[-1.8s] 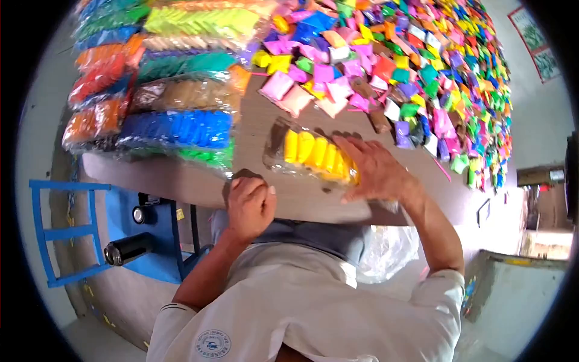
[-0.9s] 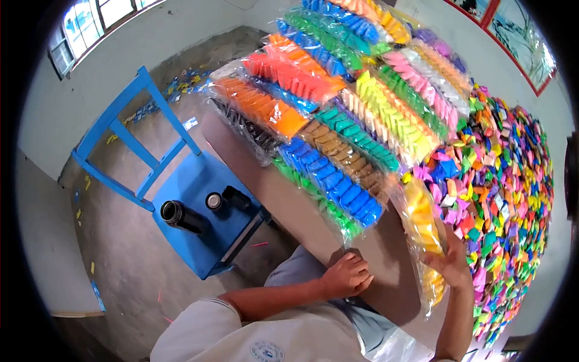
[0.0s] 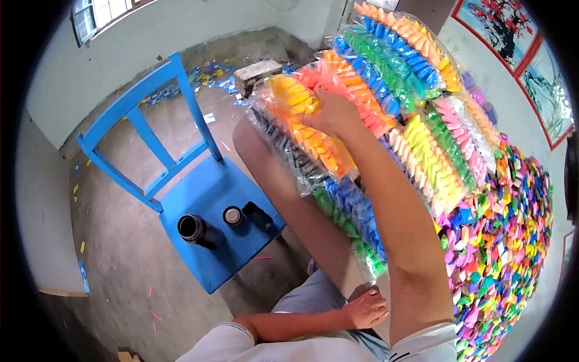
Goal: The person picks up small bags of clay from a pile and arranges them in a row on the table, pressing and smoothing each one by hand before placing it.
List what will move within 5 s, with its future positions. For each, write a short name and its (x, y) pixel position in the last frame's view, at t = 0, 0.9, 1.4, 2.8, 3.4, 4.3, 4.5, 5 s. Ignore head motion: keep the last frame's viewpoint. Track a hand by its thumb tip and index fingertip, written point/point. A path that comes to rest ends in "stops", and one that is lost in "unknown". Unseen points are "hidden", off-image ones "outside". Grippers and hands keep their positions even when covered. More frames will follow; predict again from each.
clear pack of yellow clay bags: (306, 122) (320, 120) stops
small peach clay bag: (426, 263) (426, 263) (426, 263) (426, 261) (436, 282) (438, 306) stops
left hand: (386, 315)/(380, 313) (398, 314)/(390, 314) (422, 331)/(418, 328) (411, 325)/(422, 319) (417, 327)/(416, 323) (441, 312)/(427, 318) stops
right hand: (304, 120)/(316, 97) (443, 297)/(438, 303) (446, 312)/(438, 314) (430, 267)/(441, 259) (440, 283)/(446, 275) (447, 309)/(441, 304) (448, 308)/(443, 304) (446, 305)/(438, 307)

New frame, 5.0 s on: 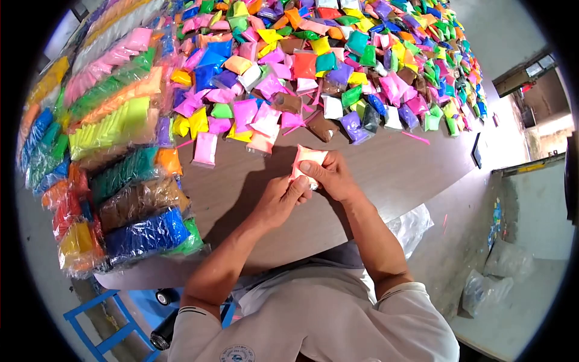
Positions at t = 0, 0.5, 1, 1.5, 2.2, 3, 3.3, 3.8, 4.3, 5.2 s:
left hand: (305, 177)/(306, 196) (300, 174)/(308, 190) (298, 171)/(306, 189) (302, 174)/(306, 193) (305, 177)/(308, 192) (308, 179)/(310, 190) (306, 176)/(310, 189) (298, 172)/(305, 192) (301, 173)/(305, 191) (293, 167)/(301, 190)
right hand: (302, 164)/(299, 174) (309, 162)/(299, 174) (305, 161)/(297, 170) (307, 155)/(297, 168) (308, 156)/(303, 170) (307, 160)/(300, 164) (311, 159)/(301, 157) (311, 155)/(299, 165) (309, 156)/(302, 171) (301, 165)/(297, 176)

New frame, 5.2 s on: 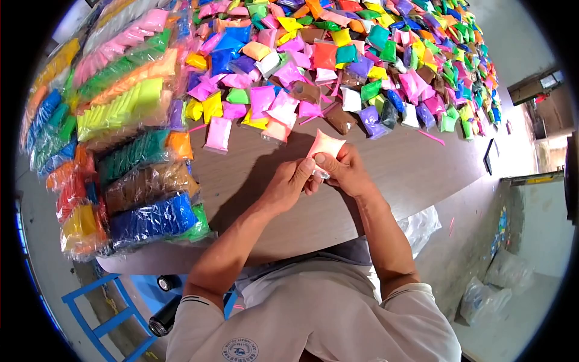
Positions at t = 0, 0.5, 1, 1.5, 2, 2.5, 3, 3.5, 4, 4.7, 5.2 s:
small peach clay bag: (325, 151) (320, 149) (319, 148) (309, 147) (312, 147) (315, 150) (322, 152) (248, 167) (213, 164) (219, 183) (283, 169)
left hand: (309, 158)/(316, 181) (307, 156)/(313, 182) (308, 157)/(314, 181) (307, 155)/(315, 174) (308, 158)/(315, 176) (312, 162)/(316, 181) (317, 165)/(317, 185) (331, 203)/(330, 192) (329, 198)/(326, 188) (327, 204)/(327, 196) (336, 200)/(330, 196)
right hand: (318, 156)/(313, 167) (320, 153)/(316, 159) (317, 159)/(312, 161) (333, 146)/(311, 152) (322, 149)/(312, 159) (322, 151)/(312, 160) (323, 149)/(318, 155) (245, 168)/(249, 155) (211, 167)/(210, 148) (215, 182)/(215, 174) (286, 165)/(288, 154)

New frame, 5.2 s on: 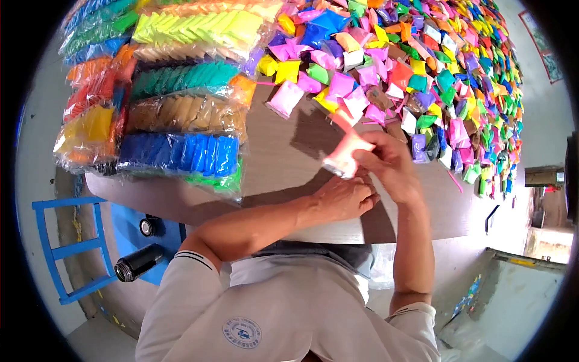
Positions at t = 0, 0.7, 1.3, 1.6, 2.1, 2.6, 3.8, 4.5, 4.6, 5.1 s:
small peach clay bag: (346, 155) (268, 136) stops
small peach clay bag: (345, 118) (345, 118) (345, 117) (345, 117) (356, 131) (400, 163) (387, 175) stops
left hand: (373, 202)/(367, 197) (365, 205)/(365, 195) (367, 206)/(364, 197) (368, 203)/(364, 197) (374, 198)/(363, 195) (378, 184)/(363, 185) (383, 183)/(370, 187) (381, 176)/(369, 186) (378, 173)/(364, 185) (378, 174)/(362, 186)
right hand: (355, 152)/(357, 144) (277, 142)/(273, 126) (319, 121)/(322, 117) (347, 125)/(358, 109) (357, 136)/(373, 128) (404, 161)/(398, 157) (396, 169)/(382, 180) (388, 175)/(376, 177) (388, 176)/(376, 178) (392, 162)/(379, 164)

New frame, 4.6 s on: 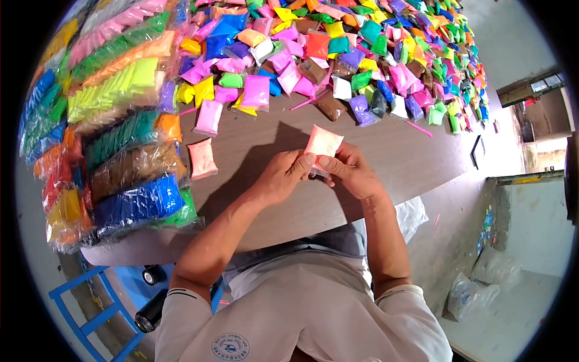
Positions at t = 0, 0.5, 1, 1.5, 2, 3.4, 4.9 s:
small peach clay bag: (322, 149) (323, 150) (323, 150) (287, 121) (227, 155) stops
left hand: (313, 155)/(309, 171) (315, 156)/(309, 172) (317, 158)/(311, 171) (329, 180)/(312, 180) (316, 188)/(318, 170) (320, 191)/(317, 183) (315, 160)/(307, 178)
right hand: (322, 155)/(314, 160) (324, 138)/(316, 145) (316, 135)/(310, 136) (290, 120)/(289, 117) (226, 151)/(229, 137) (242, 97)/(243, 92) (283, 8)/(285, 17)

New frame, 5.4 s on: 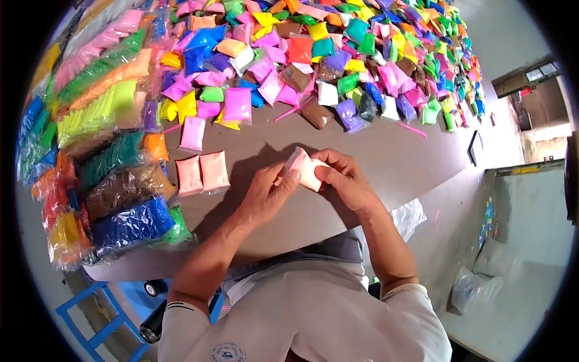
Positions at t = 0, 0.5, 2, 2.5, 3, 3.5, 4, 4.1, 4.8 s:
small peach clay bag: (306, 169) (306, 170) (305, 161) (306, 161) (265, 153) (240, 165) stops
left hand: (298, 172)/(295, 180) (307, 186)/(301, 188) (304, 180)/(300, 188) (305, 181)/(299, 193) (316, 201)/(297, 205) (307, 204)/(306, 195) (307, 204)/(308, 190) (310, 202)/(311, 189) (316, 200)/(296, 207)
right hand: (316, 168)/(308, 164) (311, 172)/(304, 168) (311, 151)/(295, 157) (303, 165)/(294, 169) (260, 152)/(261, 142) (239, 159)/(242, 135) (240, 166)/(236, 152) (242, 165)/(240, 152) (322, 21)/(323, 9)

